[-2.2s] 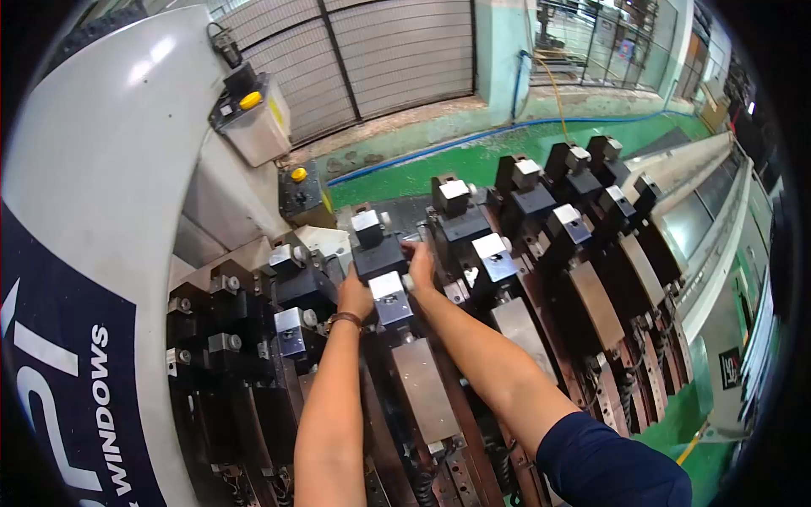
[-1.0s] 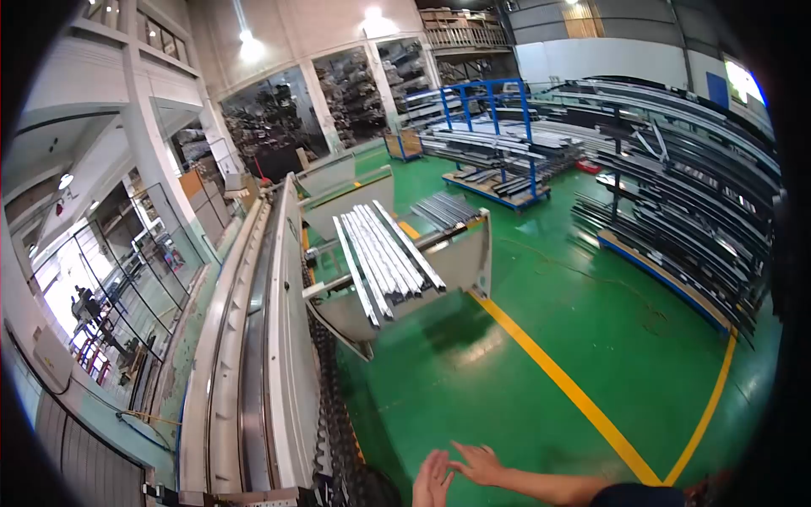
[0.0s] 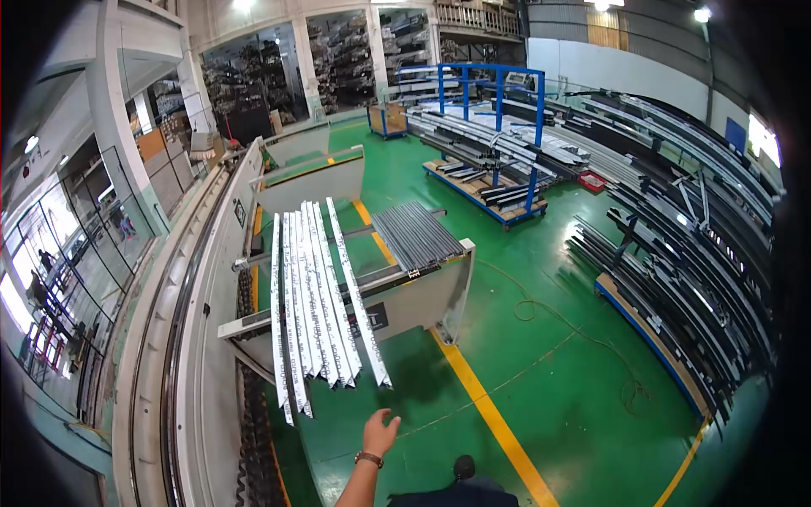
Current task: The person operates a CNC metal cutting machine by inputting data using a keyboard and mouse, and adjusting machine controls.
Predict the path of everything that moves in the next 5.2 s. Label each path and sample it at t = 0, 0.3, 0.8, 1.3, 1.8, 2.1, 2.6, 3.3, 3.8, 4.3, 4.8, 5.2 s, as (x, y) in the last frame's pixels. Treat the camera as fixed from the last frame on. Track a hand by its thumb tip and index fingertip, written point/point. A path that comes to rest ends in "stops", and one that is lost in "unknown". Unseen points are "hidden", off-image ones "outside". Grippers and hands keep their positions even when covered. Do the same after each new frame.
long dark aluminium profile with white printed film: hidden hidden hidden hidden hidden hidden hidden (368, 255) (375, 255) (379, 250) (391, 339) (366, 475)
long dark aluminium profile with white printed film: (336, 292) (336, 292) (336, 292) (333, 283) (333, 283) (335, 277) (364, 270) (373, 277) stops
left hand: (398, 418)/(389, 411) (395, 380)/(384, 378) (370, 345)/(359, 347) (365, 356)/(353, 367) (372, 337)/(347, 345) (358, 334)/(333, 339) (398, 324)/(383, 333) (393, 318)/(399, 331) (389, 320)/(390, 335) (413, 321)/(411, 334) (498, 450)/(490, 456) outside
right hand: (531, 505)/outside (549, 411)/(547, 416) (436, 308)/(437, 313) (326, 262)/(336, 261) (322, 259)/(330, 267) (323, 250)/(326, 259) (353, 248)/(359, 254) (368, 246)/(375, 256) (375, 242)/(374, 253) (370, 237)/(361, 244) (368, 298)/(365, 317) (310, 430)/(321, 448)

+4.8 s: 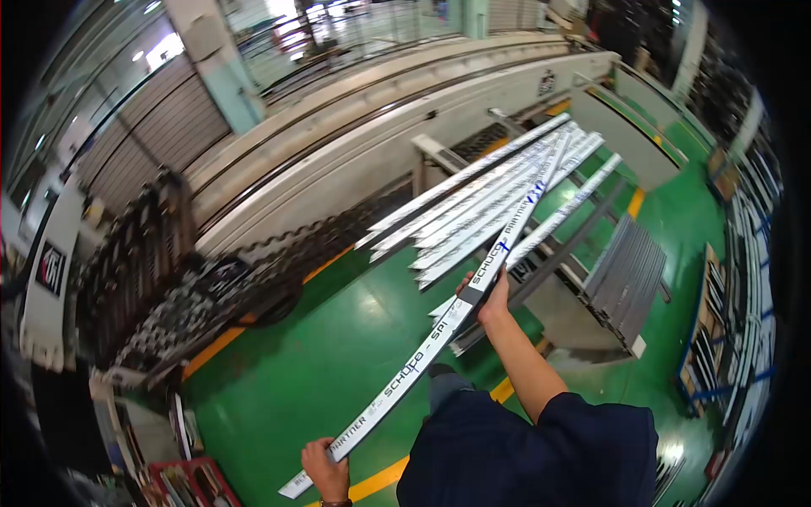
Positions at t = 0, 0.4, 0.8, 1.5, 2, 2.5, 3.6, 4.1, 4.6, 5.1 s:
long dark aluminium profile with white printed film: (456, 312) (298, 331) (200, 320) (214, 323) (219, 340) (179, 320) (109, 251) (110, 229) (111, 238) (115, 240)
left hand: (343, 453)/(331, 446) (241, 461)/(229, 456) (181, 447)/(171, 446) (166, 405)/(159, 399) (163, 395)/(156, 387) (146, 386)/(138, 378) (96, 255)/(97, 256) (97, 238)/(95, 239) (100, 242)/(97, 241) (94, 251)/(91, 250)
right hand: (506, 262)/(478, 269) (320, 268)/(304, 285) (205, 269)/(194, 287) (217, 288)/(198, 298) (222, 319)/(203, 322) (179, 294)/(170, 299) (108, 227)/(108, 222) (110, 216)/(113, 210) (113, 225)/(112, 220) (111, 229)/(114, 226)

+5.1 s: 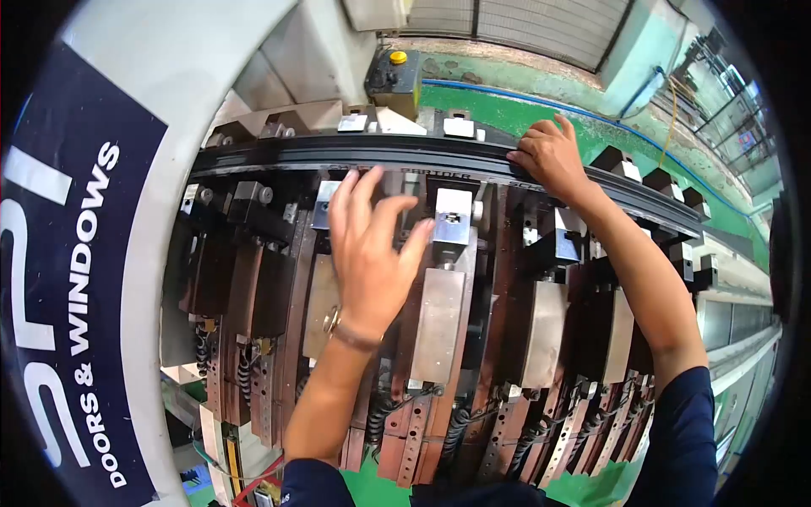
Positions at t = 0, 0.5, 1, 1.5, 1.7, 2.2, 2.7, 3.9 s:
long dark aluminium profile with white printed film: (456, 158) (548, 168) stops
left hand: (417, 226)/(406, 207) (457, 434)/(444, 418) (561, 501)/(554, 492) outside/(502, 502) outside/(462, 506) outside outside outside
right hand: (511, 156)/(523, 151) (637, 300)/(668, 262) (638, 458)/(636, 459) (589, 450)/(581, 450) (591, 446)/(585, 446) (593, 442)/(589, 438) (575, 456)/(571, 454) (555, 469)/(553, 474)

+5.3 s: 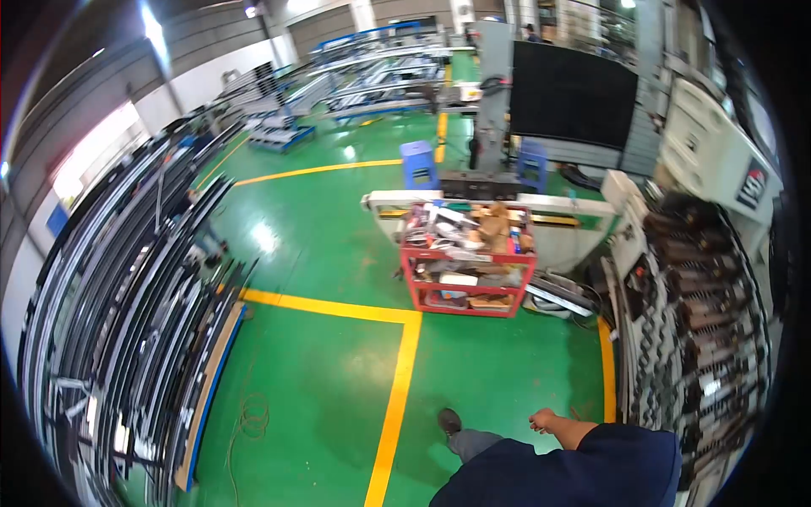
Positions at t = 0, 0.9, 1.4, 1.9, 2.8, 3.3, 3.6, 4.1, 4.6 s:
left hand: (383, 499)/(391, 501) (256, 318)/(258, 320) (270, 223)/(270, 225) unknown
right hand: (523, 413)/(524, 418) (331, 299)/(337, 303) (350, 256)/(351, 262) unknown

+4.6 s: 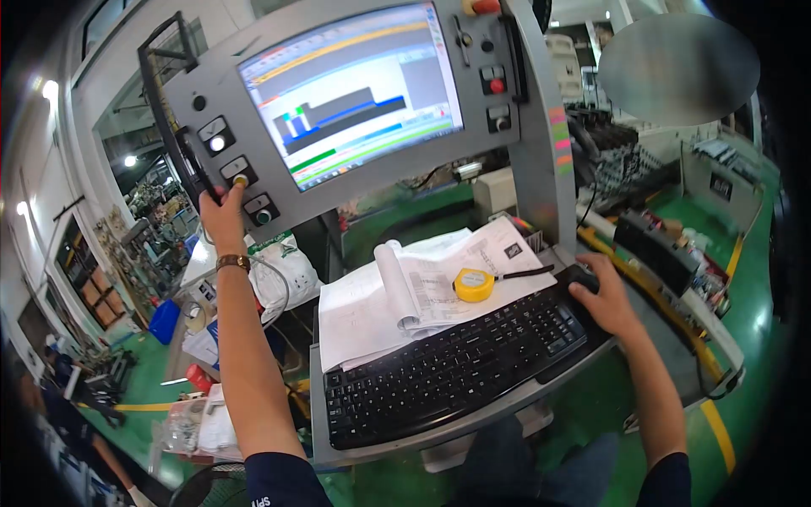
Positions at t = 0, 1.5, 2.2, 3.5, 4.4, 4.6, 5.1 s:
right hand: (577, 289)/(582, 260) (585, 304)/(586, 273) (577, 300)/(582, 272) (585, 303)/(583, 273) stops

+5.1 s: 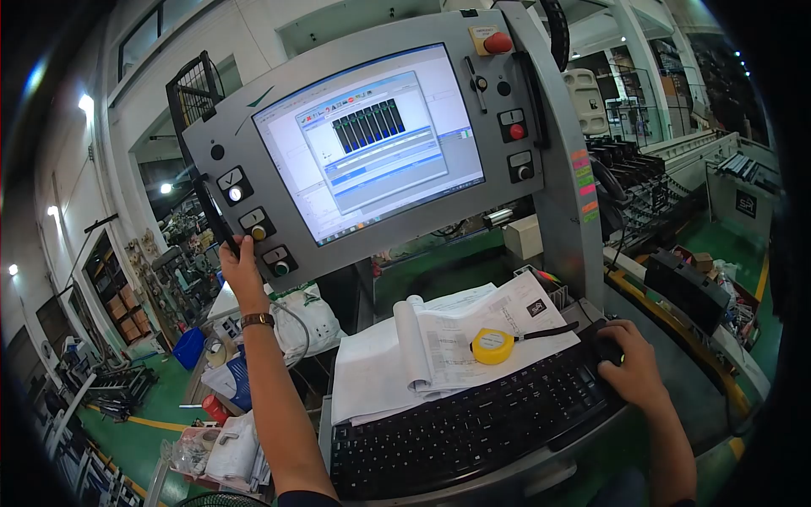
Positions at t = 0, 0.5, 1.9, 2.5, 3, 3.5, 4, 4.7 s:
right hand: (606, 365)/(606, 335) (606, 365)/(605, 337) (613, 364)/(616, 343) (565, 429)/(578, 411) (512, 449)/(521, 424) (527, 454)/(530, 435) (544, 452)/(546, 436) (573, 429)/(577, 409)

